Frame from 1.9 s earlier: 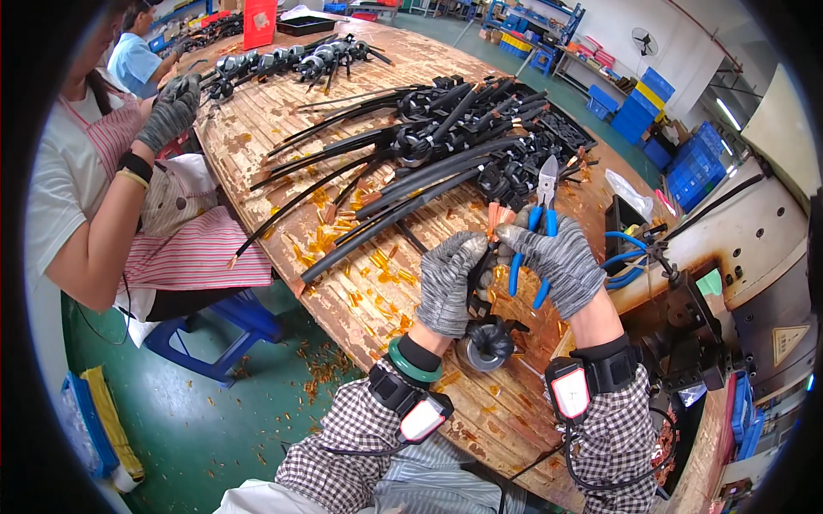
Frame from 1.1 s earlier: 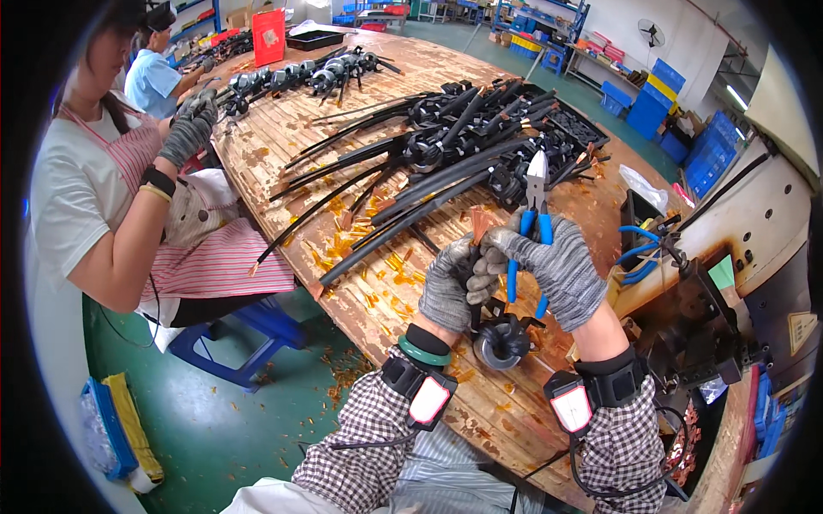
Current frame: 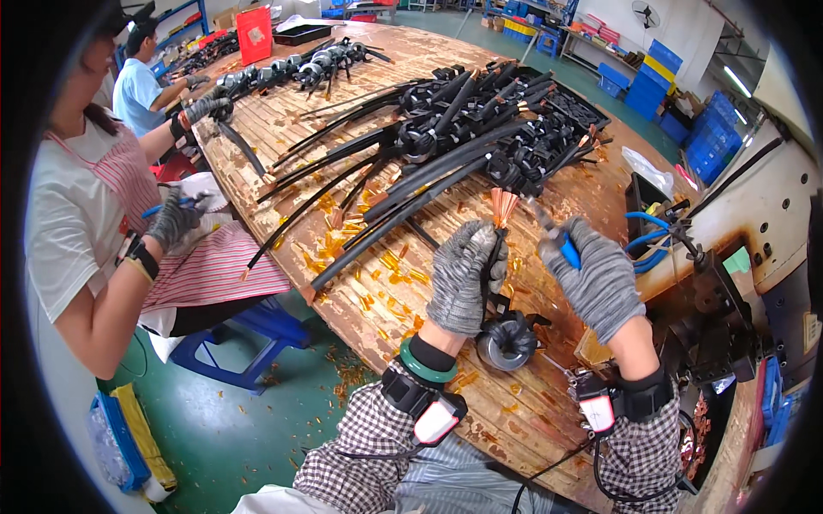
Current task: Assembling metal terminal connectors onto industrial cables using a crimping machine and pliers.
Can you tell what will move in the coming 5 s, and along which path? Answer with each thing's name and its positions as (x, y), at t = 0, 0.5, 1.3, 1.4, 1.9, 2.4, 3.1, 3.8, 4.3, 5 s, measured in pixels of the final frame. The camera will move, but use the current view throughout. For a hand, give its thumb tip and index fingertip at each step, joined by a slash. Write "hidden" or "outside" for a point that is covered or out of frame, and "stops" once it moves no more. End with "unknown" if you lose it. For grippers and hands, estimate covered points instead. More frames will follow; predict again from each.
black cable assembly with metal ring coil: (505, 339) (510, 340) (511, 341) (513, 341) (513, 342) (512, 341) (509, 345) (511, 345) (507, 343) (559, 341)
blue-handled cutting pliers: (563, 244) (564, 271) (578, 314) stops
left hand: (490, 229)/(499, 237) (505, 239)/(510, 243) (510, 248)/(511, 246) (512, 248)/(514, 245) (515, 247)/(517, 247) (513, 248)/(515, 246) (489, 246)/(497, 236) unknown
right hand: (551, 246)/(570, 236) (566, 280)/(588, 256) (539, 254)/(540, 255) (534, 250)/(537, 253) (542, 253)/(538, 249) (542, 253)/(534, 248) (521, 256)/(517, 248) (513, 261)/(511, 255) (510, 257)/(510, 255) (585, 392)/(598, 337)

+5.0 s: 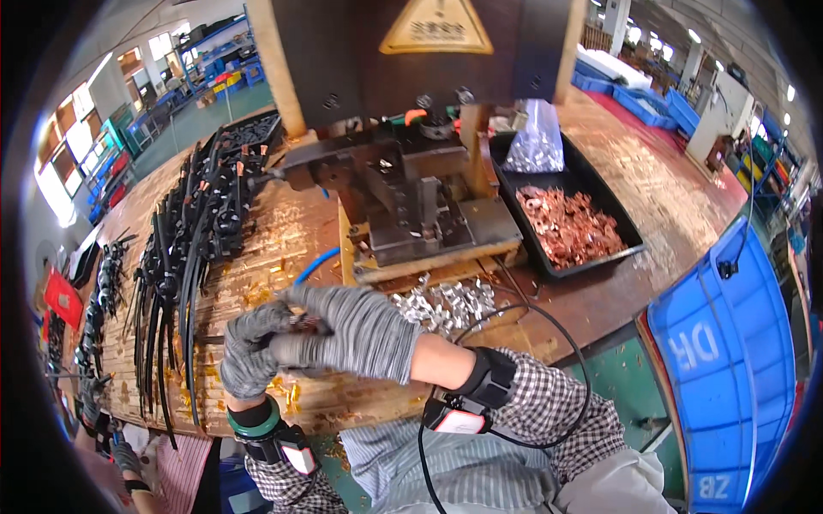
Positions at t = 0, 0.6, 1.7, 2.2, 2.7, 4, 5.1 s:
black cable assembly with metal ring coil: (285, 328) (299, 344) (262, 340) stops
metal cart with large blue bin: (727, 373) (727, 373) (727, 373) (727, 373) (727, 364) (622, 486) (740, 429)
left hand: (293, 351)/(282, 316) (364, 398)/(342, 368) (249, 329)/(243, 298) (243, 294)/(249, 271) (259, 307)/(251, 278) (480, 326)/(473, 308) (495, 315)/(482, 295)
right hand: (283, 355)/(285, 304) (372, 382)/(378, 374) (555, 452)/(550, 456) (652, 425)/(648, 419) (687, 405)/(682, 403) (597, 400)/(596, 401) (704, 383)/(707, 373)

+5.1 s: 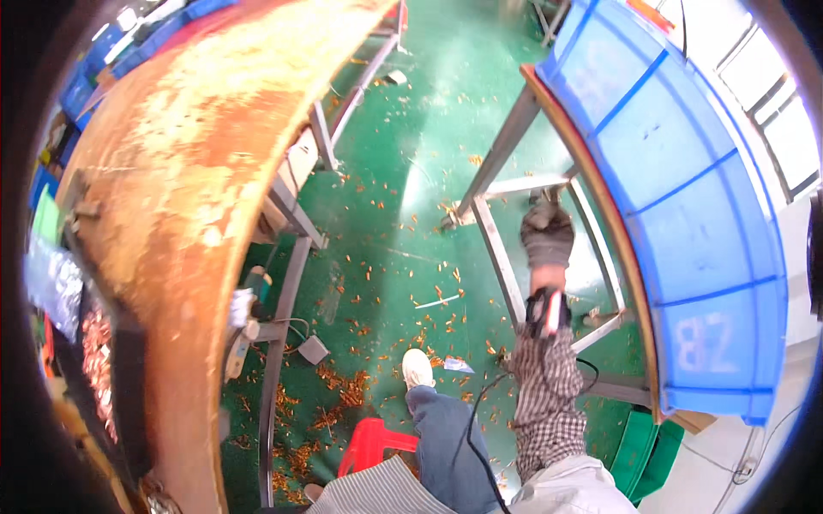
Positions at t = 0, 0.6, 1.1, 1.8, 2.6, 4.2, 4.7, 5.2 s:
metal cart with large blue bin: (675, 225) (679, 198) (678, 243) (615, 444) outside stops
right hand: (558, 208)/(550, 191) (592, 183)/(590, 184) (570, 225)/(567, 228) (506, 355)/(498, 371) (384, 450)/(380, 448) unknown

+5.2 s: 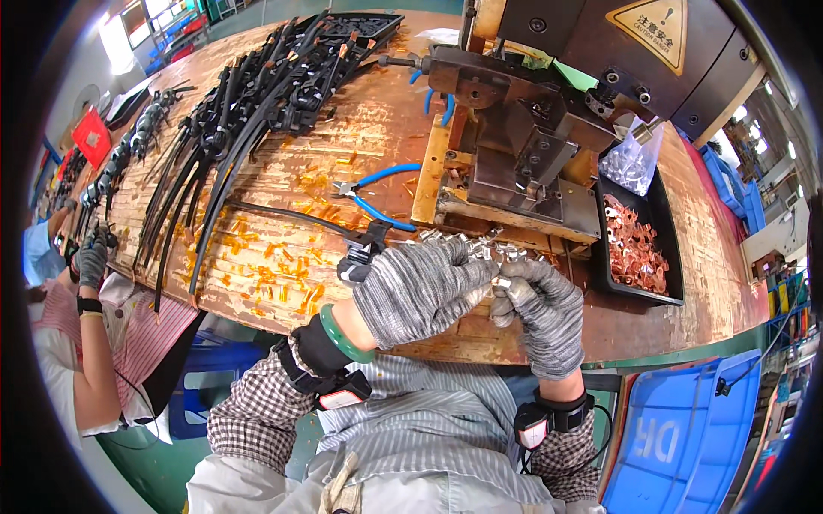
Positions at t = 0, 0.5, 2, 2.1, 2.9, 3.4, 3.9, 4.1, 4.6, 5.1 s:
black cable assembly with metal ring coil: (360, 257) (360, 257) (399, 241) (412, 227) (374, 164) (368, 166) (367, 163) (366, 165) (328, 170) (329, 180)
silver terminal lug: (500, 281) (491, 287) (562, 248) (561, 238) (531, 191) (530, 182) (530, 182) (530, 183) (502, 183) (519, 207)
left hand: (474, 289)/(481, 260) (477, 294)/(493, 261) (397, 211)/(397, 170) (424, 209)/(401, 156) (377, 163)/(349, 141) (362, 159)/(339, 139) (360, 158)/(337, 138) (362, 161)/(338, 142) (358, 160)/(335, 141) (367, 177)/(343, 153)
right hand: (514, 285)/(507, 273) (508, 293)/(503, 276) (576, 247)/(566, 238) (574, 238)/(564, 230) (549, 192)/(545, 183) (545, 184)/(541, 178) (544, 188)/(541, 181) (543, 187)/(540, 181) (608, 188)/(606, 183) (617, 219)/(609, 214)

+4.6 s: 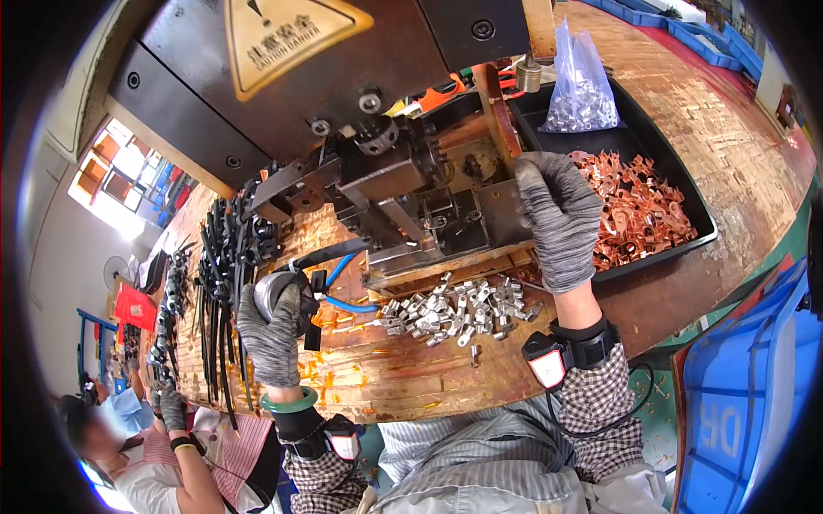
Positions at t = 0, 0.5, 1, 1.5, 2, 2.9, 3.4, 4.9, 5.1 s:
black cable assembly with metal ring coil: (284, 297) (276, 313) (332, 387) (243, 454) (252, 384) (270, 360) (261, 359) stops
silver terminal lug: (433, 224) (444, 249) (484, 359) hidden hidden hidden hidden hidden hidden
left hand: (287, 289)/(270, 278) (285, 310)/(267, 295) (340, 391)/(300, 364) (288, 496)/(287, 483) (255, 403)/(259, 386) (420, 380)/(409, 357) (446, 402)/(455, 375) (419, 341)/(427, 350) (417, 341)/(426, 348)
right hand: (521, 175)/(519, 168) (542, 210)/(537, 205) (493, 352)/(497, 353) (337, 471)/(295, 451) (465, 393)/(467, 365) (486, 370)/(493, 359) (469, 391)/(471, 380) (507, 291)/(462, 305) (480, 311)/(451, 310)

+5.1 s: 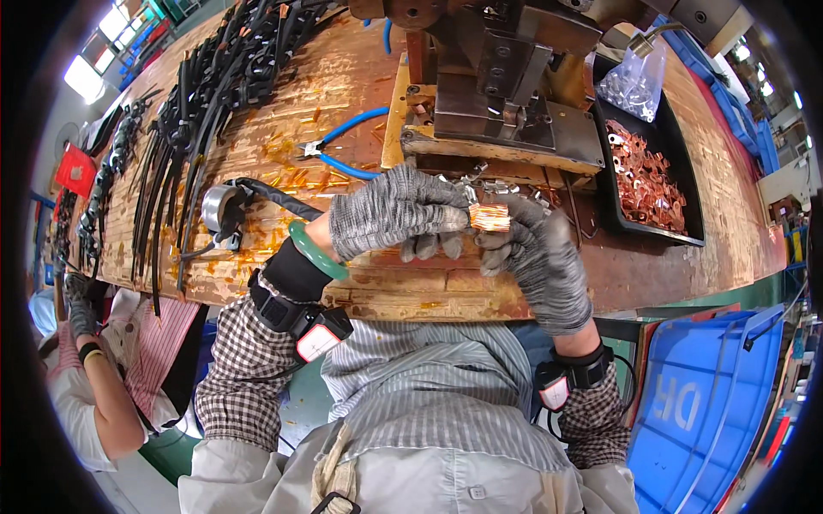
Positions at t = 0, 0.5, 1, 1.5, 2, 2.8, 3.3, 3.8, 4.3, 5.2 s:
black cable assembly with metal ring coil: (226, 209) (227, 209) (235, 208) (238, 206) (256, 198) (249, 203) (239, 207) stops
copper terminal lug: hidden hidden hidden hidden hidden hidden hidden (642, 157) (661, 158) (517, 240)
left hand: (466, 219)/(461, 233) (460, 237)/(459, 245) (467, 252)/(482, 220) (473, 258)/(465, 268) (468, 294)/(463, 286) (482, 274)/(492, 263) (480, 273)/(495, 250) (483, 267)/(492, 254) (490, 238)/(500, 213) (482, 249)/(491, 220)
right hand: (543, 208)/(494, 201) (499, 215)/(487, 218) (511, 222)/(495, 228) (499, 258)/(488, 248) (510, 294)/(511, 269) (617, 177)/(620, 167) (625, 174)/(629, 171) (642, 167)/(641, 150) (660, 166)/(660, 154) (529, 245)/(527, 230)

